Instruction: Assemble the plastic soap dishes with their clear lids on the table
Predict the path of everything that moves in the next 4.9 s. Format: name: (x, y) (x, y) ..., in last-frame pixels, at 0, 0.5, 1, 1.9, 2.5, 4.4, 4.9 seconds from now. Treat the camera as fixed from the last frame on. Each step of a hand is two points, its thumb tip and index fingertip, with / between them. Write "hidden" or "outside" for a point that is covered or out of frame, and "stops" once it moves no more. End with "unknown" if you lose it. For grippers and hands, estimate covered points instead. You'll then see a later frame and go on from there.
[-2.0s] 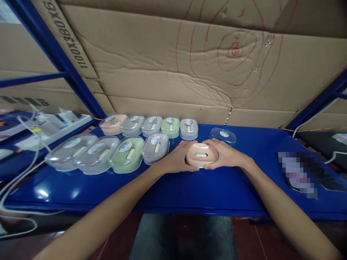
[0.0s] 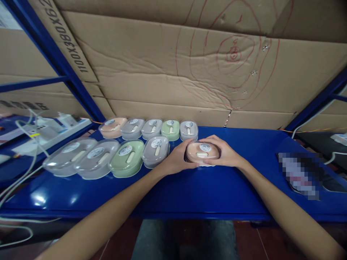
pink soap dish: (203, 153) (203, 154) (202, 154) (173, 157) (185, 156) hidden hidden
clear lid with round sticker: (203, 149) (203, 150) (203, 150) (176, 152) (186, 152) hidden hidden
gray lidded soap dish: (69, 157) (69, 157) (69, 157) (70, 156) (71, 163) (216, 146) (210, 132)
gray lidded soap dish: (97, 160) (97, 160) (97, 160) (94, 160) (106, 163) (237, 144) (232, 135)
green lidded soap dish: (127, 158) (127, 158) (127, 158) (127, 158) (136, 163) (251, 139) (247, 134)
gray lidded soap dish: (156, 152) (156, 152) (156, 152) (156, 152) (164, 156) (265, 133) (266, 133)
left hand: (200, 166)/(196, 139) (200, 165)/(196, 141) (200, 165)/(199, 139) (100, 164)/(99, 145) (112, 172)/(105, 151) (252, 155)/(235, 136) (241, 141)/(229, 127)
right hand: (204, 162)/(199, 142) (203, 164)/(198, 144) (200, 165)/(198, 142) (166, 169)/(176, 139) (168, 180)/(165, 154) unknown

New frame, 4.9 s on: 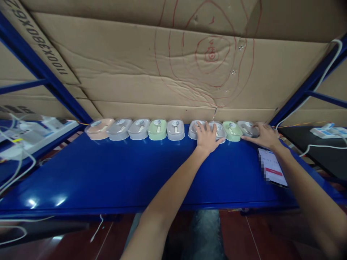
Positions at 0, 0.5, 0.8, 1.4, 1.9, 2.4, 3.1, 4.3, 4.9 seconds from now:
gray slotted soap tray: (176, 130) (176, 130) (176, 130) (176, 130) (174, 130) (180, 144) (176, 157) (171, 163) (173, 160)
clear lid with round sticker: (176, 127) (176, 127) (176, 127) (176, 127) (174, 127) (178, 142) (172, 153) (178, 140) (174, 140)
cream soap dish base: hidden hidden hidden hidden hidden hidden (174, 161) (170, 167) (172, 165)
left hand: (225, 138)/(215, 124) (222, 135)/(212, 123) (223, 135)/(216, 122) (202, 133)/(200, 120) (162, 137)/(164, 129) (173, 151)/(176, 140) (172, 170)/(177, 140) (164, 177)/(175, 151) (168, 174)/(177, 148)
right hand: (242, 136)/(252, 128) (242, 136)/(249, 124) (243, 134)/(247, 123) (237, 130)/(238, 119) (173, 145)/(174, 130) (179, 154)/(180, 139) (174, 170)/(173, 141) (181, 147)/(183, 136) (184, 141)/(182, 135)

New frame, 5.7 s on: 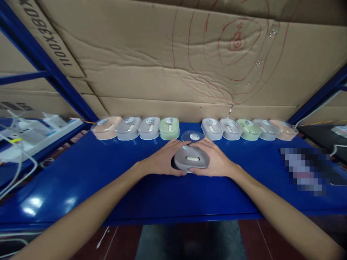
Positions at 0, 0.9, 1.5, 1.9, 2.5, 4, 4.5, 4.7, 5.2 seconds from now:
gray slotted soap tray: (192, 159) (204, 138) (204, 138) (197, 149) (191, 160) (190, 162) (191, 163) (191, 165) (188, 167)
clear lid with round sticker: (193, 138) (193, 138) (193, 138) (193, 138) (193, 138) (193, 138) (193, 138) (192, 139) (197, 145)
cream soap dish base: (192, 165) (193, 163) (194, 164) (193, 166) (191, 167) (191, 167) (191, 169) (191, 170) (188, 172)
left hand: (187, 177)/(193, 143) (187, 177)/(190, 136) (186, 179)/(193, 141) (186, 178)/(190, 137) (185, 177)/(190, 143) (186, 180)/(191, 148) (184, 179)/(192, 150) (182, 180)/(191, 151) (178, 182)/(190, 152)
right hand: (189, 172)/(189, 150) (210, 132)/(205, 139) (209, 133)/(204, 139) (194, 160)/(194, 145) (188, 172)/(188, 154) (189, 176)/(194, 162) (192, 159)/(193, 151) (200, 146)/(197, 140) (198, 155)/(203, 144)

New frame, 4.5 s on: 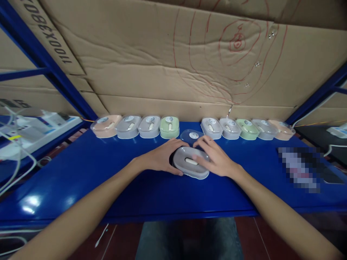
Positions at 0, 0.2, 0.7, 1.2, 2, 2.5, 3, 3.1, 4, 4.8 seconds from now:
gray slotted soap tray: (191, 162) (191, 163) (188, 165) (191, 160) (192, 153) (192, 153) (191, 148) (191, 147) (192, 132) (193, 128)
clear lid with round sticker: (192, 137) (192, 138) (197, 143) (201, 138) (191, 149) (191, 150) (192, 145) (192, 144) (192, 129) (193, 125)
cream soap dish base: (191, 167) (191, 168) (188, 170) (191, 165) (192, 158) (191, 159) hidden hidden hidden hidden
left hand: (184, 177)/(191, 149) (181, 178)/(191, 150) (177, 180)/(190, 151) (182, 174)/(188, 145) (187, 165)/(189, 138) (188, 164)/(190, 140) (186, 157)/(186, 135) (185, 154)/(185, 135) (178, 142)/(178, 133) (172, 140)/(172, 128)
right hand: (192, 158)/(192, 150) (200, 145)/(196, 139) (198, 154)/(203, 143) (201, 139)/(204, 132) (191, 162)/(189, 142) (192, 164)/(189, 143) (189, 157)/(192, 140) (189, 155)/(193, 138) (190, 143)/(193, 128) (184, 152)/(184, 135)

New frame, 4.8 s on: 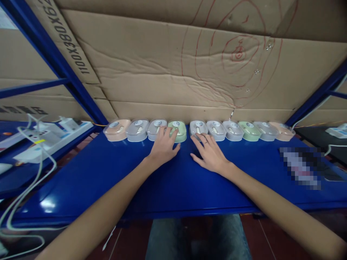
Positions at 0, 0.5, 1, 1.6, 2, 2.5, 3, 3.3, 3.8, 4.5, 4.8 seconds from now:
green slotted soap tray: (177, 131) (190, 152) (196, 158) (198, 158) (199, 159) (197, 159) (182, 158) (183, 158) (193, 158) (198, 158) (200, 156)
clear lid with round sticker: (177, 128) (191, 149) (198, 155) (198, 155) (200, 155) (209, 143) (216, 145) (214, 148) (228, 146) stops
cream soap dish base: hidden hidden hidden hidden (199, 164) (197, 164) (182, 163) (183, 162) (193, 163) (198, 163) (199, 164)
left hand: (179, 143)/(179, 131) (192, 148)/(196, 143) (197, 173)/(203, 148) (196, 175)/(197, 142) (194, 176)/(197, 144) (193, 175)/(194, 142) (174, 172)/(183, 150) (174, 172)/(183, 151) (189, 175)/(193, 150) (196, 174)/(195, 147) (195, 174)/(194, 144)
right hand: (192, 153)/(191, 137) (189, 161)/(190, 142) (198, 169)/(201, 149) (198, 172)/(200, 148) (201, 171)/(198, 146) (211, 150)/(206, 139) (215, 154)/(212, 138) (215, 160)/(210, 142) (202, 171)/(198, 144) (197, 171)/(193, 157) (198, 163)/(196, 152)

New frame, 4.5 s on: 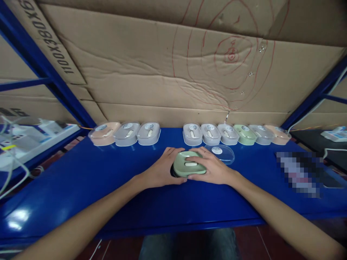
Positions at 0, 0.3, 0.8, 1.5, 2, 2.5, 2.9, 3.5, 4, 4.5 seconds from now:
green slotted soap tray: (190, 164) (191, 162) (203, 143) (191, 161) (190, 164) (189, 163) (190, 163) (189, 164) (188, 163) (183, 157)
clear lid with round sticker: (221, 154) (221, 154) (221, 154) (221, 154) (221, 154) (221, 154) (221, 154) (221, 154) (217, 152) (213, 155)
cream soap dish base: (190, 169) (191, 170) (191, 166) (190, 170) (190, 169) (190, 168) (190, 168) (189, 169) (188, 168) (183, 162)
left hand: (187, 182)/(188, 152) (187, 182)/(186, 149) (188, 182)/(185, 146) (188, 182)/(183, 145) (187, 182)/(186, 149) (186, 181)/(186, 152) (187, 182)/(186, 154) (187, 181)/(189, 155) (183, 179)/(185, 151) (178, 173)/(180, 148)
right hand: (188, 179)/(184, 163) (189, 170)/(188, 157) (212, 139)/(207, 150) (190, 173)/(187, 156) (188, 180)/(186, 160) (188, 179)/(185, 158) (188, 180)/(185, 160) (187, 180)/(185, 161) (205, 157)/(204, 150) (203, 163)/(200, 151)

